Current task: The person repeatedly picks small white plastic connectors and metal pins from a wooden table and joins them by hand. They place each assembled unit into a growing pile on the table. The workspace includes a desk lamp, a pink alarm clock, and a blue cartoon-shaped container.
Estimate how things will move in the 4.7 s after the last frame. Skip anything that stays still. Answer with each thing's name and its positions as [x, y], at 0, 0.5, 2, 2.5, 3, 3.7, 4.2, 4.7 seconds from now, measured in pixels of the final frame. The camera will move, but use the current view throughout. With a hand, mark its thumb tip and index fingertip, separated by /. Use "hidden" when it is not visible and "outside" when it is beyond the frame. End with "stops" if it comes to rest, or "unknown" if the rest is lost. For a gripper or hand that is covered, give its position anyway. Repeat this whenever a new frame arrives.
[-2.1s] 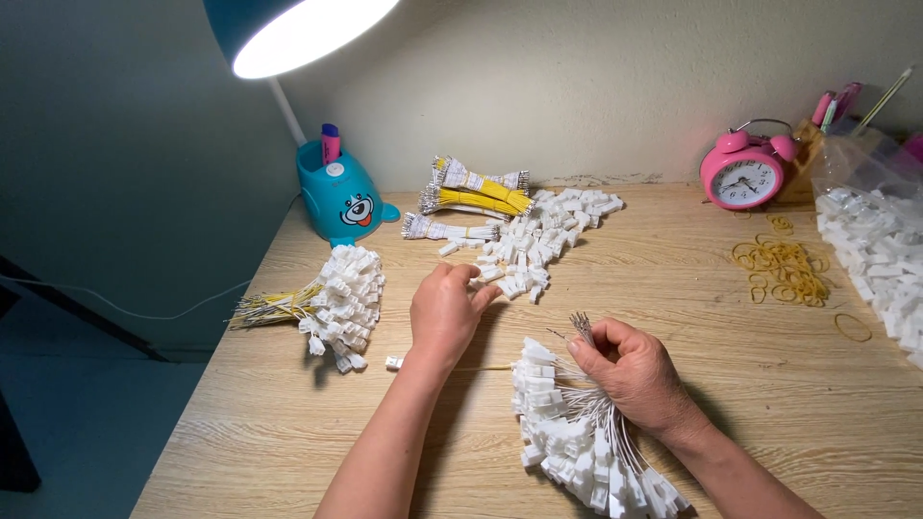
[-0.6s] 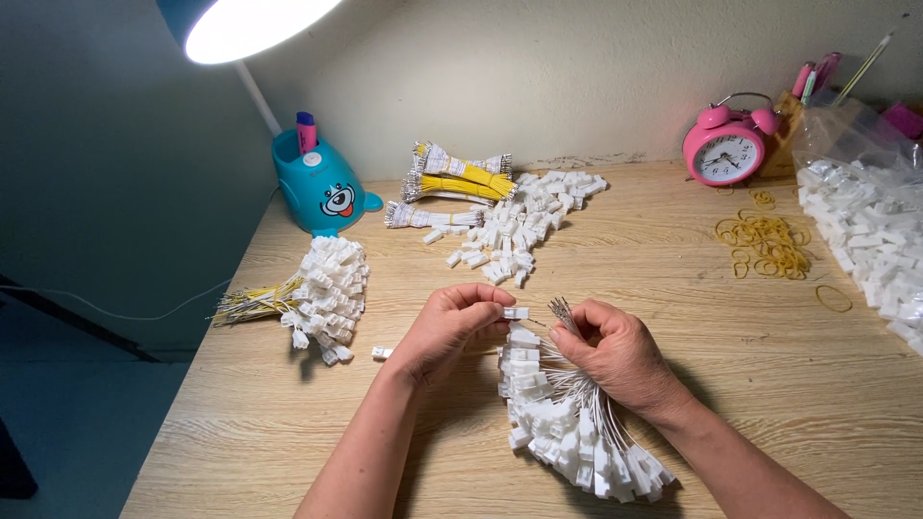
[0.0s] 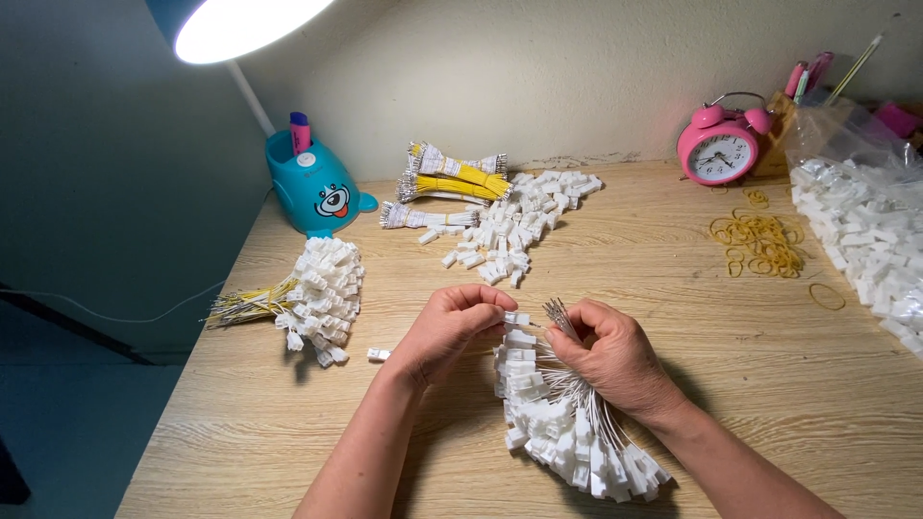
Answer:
left hand: [504, 316]/[512, 307] [520, 315]/[531, 304] [548, 311]/[548, 306] [543, 304]/[545, 310] [538, 302]/[540, 316] [481, 279]/[483, 270] [525, 277]/[513, 275] [525, 284]/[531, 277]

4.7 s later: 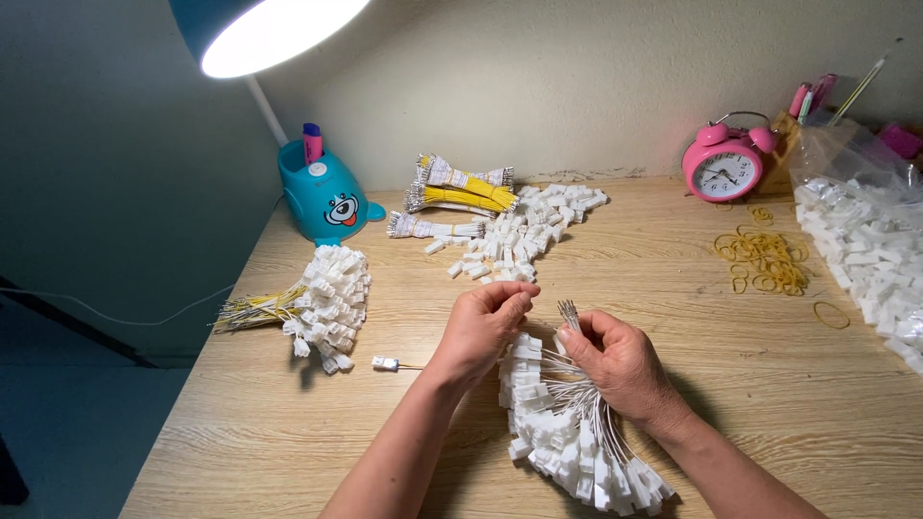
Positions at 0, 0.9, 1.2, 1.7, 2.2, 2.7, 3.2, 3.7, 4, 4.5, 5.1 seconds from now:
bundle of white wires with white connectors: [574, 420] [582, 452] [588, 449] [589, 423] [566, 402] [566, 407] [573, 406] stops
small white plastic connector: hidden [545, 359] [549, 359] [530, 335] [541, 333] [513, 309] [511, 307] [514, 309] [515, 309] [521, 314] [526, 320]
left hand: [531, 295]/[537, 288] [534, 375]/[545, 352] [542, 370]/[547, 354] [525, 349]/[524, 350] [538, 335]/[541, 328] [516, 314]/[513, 314] [506, 309]/[510, 303] [510, 311]/[514, 302] [511, 313]/[512, 297] [518, 317]/[518, 302] [524, 326]/[525, 311]
right hand: [563, 331]/[562, 335] [561, 353]/[561, 363] [557, 347]/[559, 359] [563, 333]/[564, 339] [545, 324]/[546, 316] [550, 322]/[549, 325] [551, 322]/[548, 326] [547, 322]/[556, 338] [546, 323]/[552, 339] [545, 328]/[548, 335] [544, 328]/[544, 333]

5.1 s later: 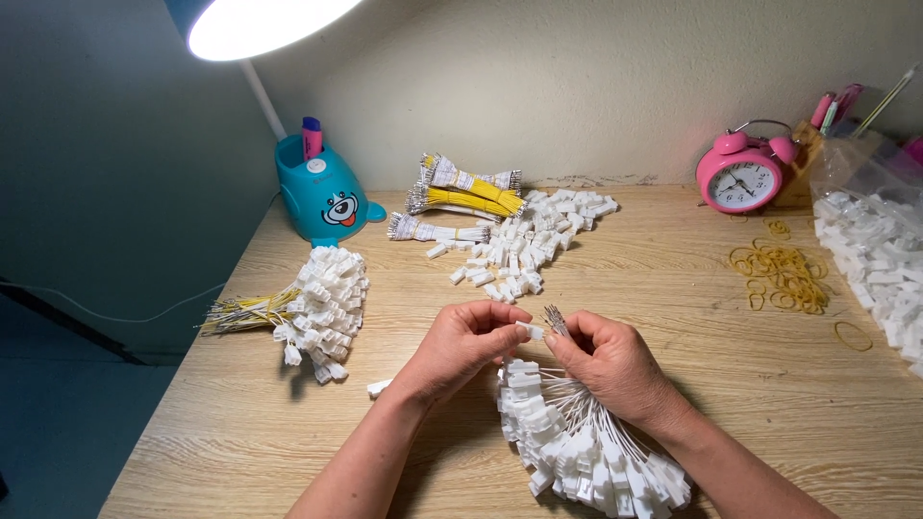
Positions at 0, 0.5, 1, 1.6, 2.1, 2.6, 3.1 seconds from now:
left hand: [529, 337]/[529, 320] [528, 339]/[529, 323] [535, 340]/[536, 323] [536, 327]/[534, 313] [544, 318]/[543, 321] [533, 318]/[529, 334] [492, 278]/[492, 272]

